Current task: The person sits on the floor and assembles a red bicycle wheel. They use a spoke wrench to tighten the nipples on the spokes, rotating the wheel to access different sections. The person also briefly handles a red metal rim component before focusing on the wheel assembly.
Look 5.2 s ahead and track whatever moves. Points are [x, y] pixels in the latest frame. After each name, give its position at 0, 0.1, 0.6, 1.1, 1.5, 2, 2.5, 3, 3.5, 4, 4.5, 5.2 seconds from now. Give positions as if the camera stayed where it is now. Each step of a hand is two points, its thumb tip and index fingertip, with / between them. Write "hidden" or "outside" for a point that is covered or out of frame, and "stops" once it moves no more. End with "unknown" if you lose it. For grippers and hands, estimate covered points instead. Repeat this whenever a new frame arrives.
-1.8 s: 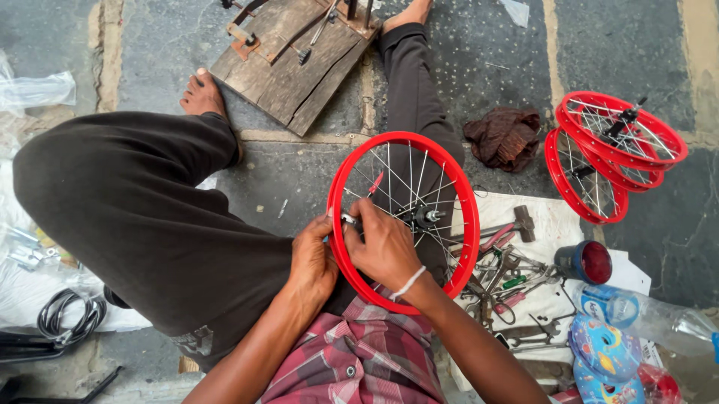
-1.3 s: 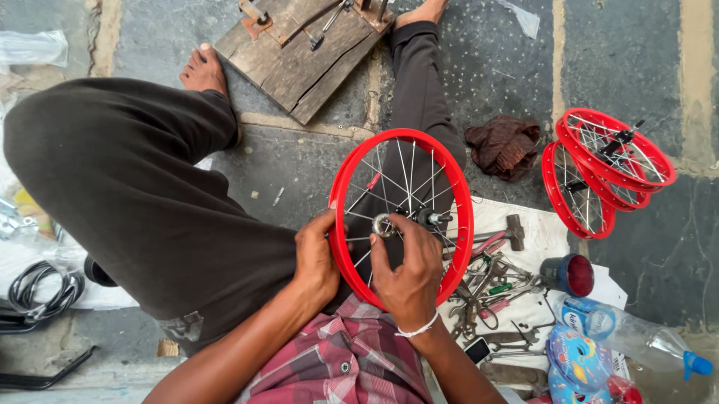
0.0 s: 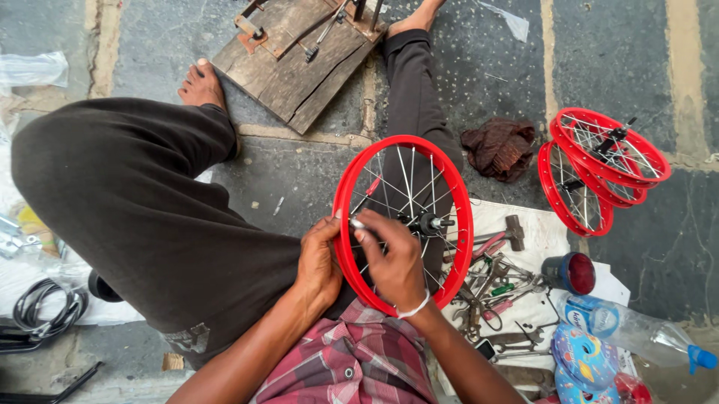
round metal spoke wrench: [358, 224] [356, 226] [353, 230] [353, 236] [359, 241] [357, 239] [362, 235] [367, 248] [354, 218] [354, 224] [356, 220] [355, 226]
left hand: [334, 216]/[341, 220] [336, 218]/[341, 220] [335, 228]/[336, 225] [331, 240]/[333, 240] [336, 236]/[344, 230] [337, 237]/[346, 239] [341, 236]/[350, 231] [331, 216]/[337, 209] [332, 226]/[337, 215] [336, 225]/[344, 221] [333, 228]/[338, 221] [329, 212]/[338, 217]
right hand: [363, 227]/[362, 214] [364, 228]/[362, 217] [356, 221]/[352, 217] [358, 237]/[358, 222] [357, 249]/[362, 227] [360, 245]/[354, 224] [362, 246]/[368, 229] [358, 251]/[367, 242] [354, 229]/[353, 209] [356, 237]/[353, 210] [359, 235]/[355, 214] [354, 234]/[357, 218]

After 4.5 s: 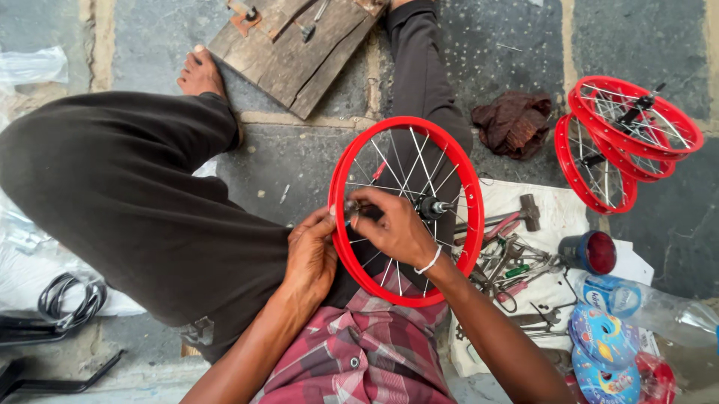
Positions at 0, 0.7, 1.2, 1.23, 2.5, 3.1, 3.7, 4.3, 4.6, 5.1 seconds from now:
left hand: [330, 217]/[336, 209] [325, 201]/[335, 206] [328, 205]/[336, 210] [328, 205]/[336, 209] [331, 204]/[343, 203] [332, 203]/[343, 201] [330, 207]/[334, 202] [335, 210]/[342, 203] [332, 207]/[343, 202] [328, 206]/[338, 200]

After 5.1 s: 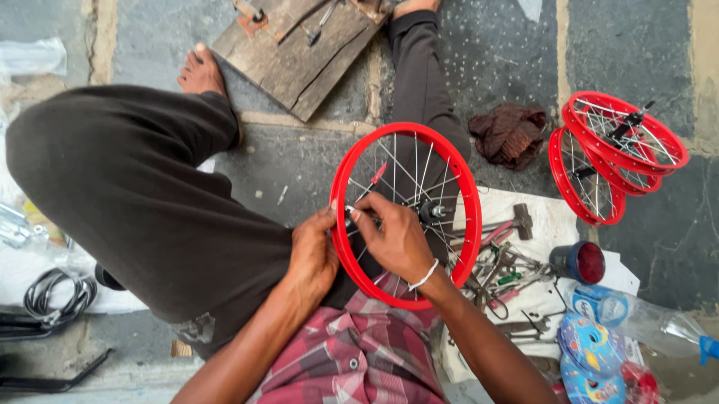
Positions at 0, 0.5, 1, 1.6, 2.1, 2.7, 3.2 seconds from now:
round metal spoke wrench: [352, 211] [359, 212] [362, 235] [362, 214] [366, 211] [364, 211] [361, 219]
left hand: [332, 208]/[341, 201] [340, 212]/[351, 205] [336, 201]/[348, 206] [339, 208]/[352, 211] [345, 207]/[359, 204] [345, 208]/[359, 204] [340, 185]/[351, 190]
right hand: [355, 216]/[358, 211] [359, 218]/[365, 201] [357, 238]/[362, 230] [364, 218]/[367, 196] [368, 224]/[376, 211] [366, 226]/[369, 212] [362, 223]/[364, 209]

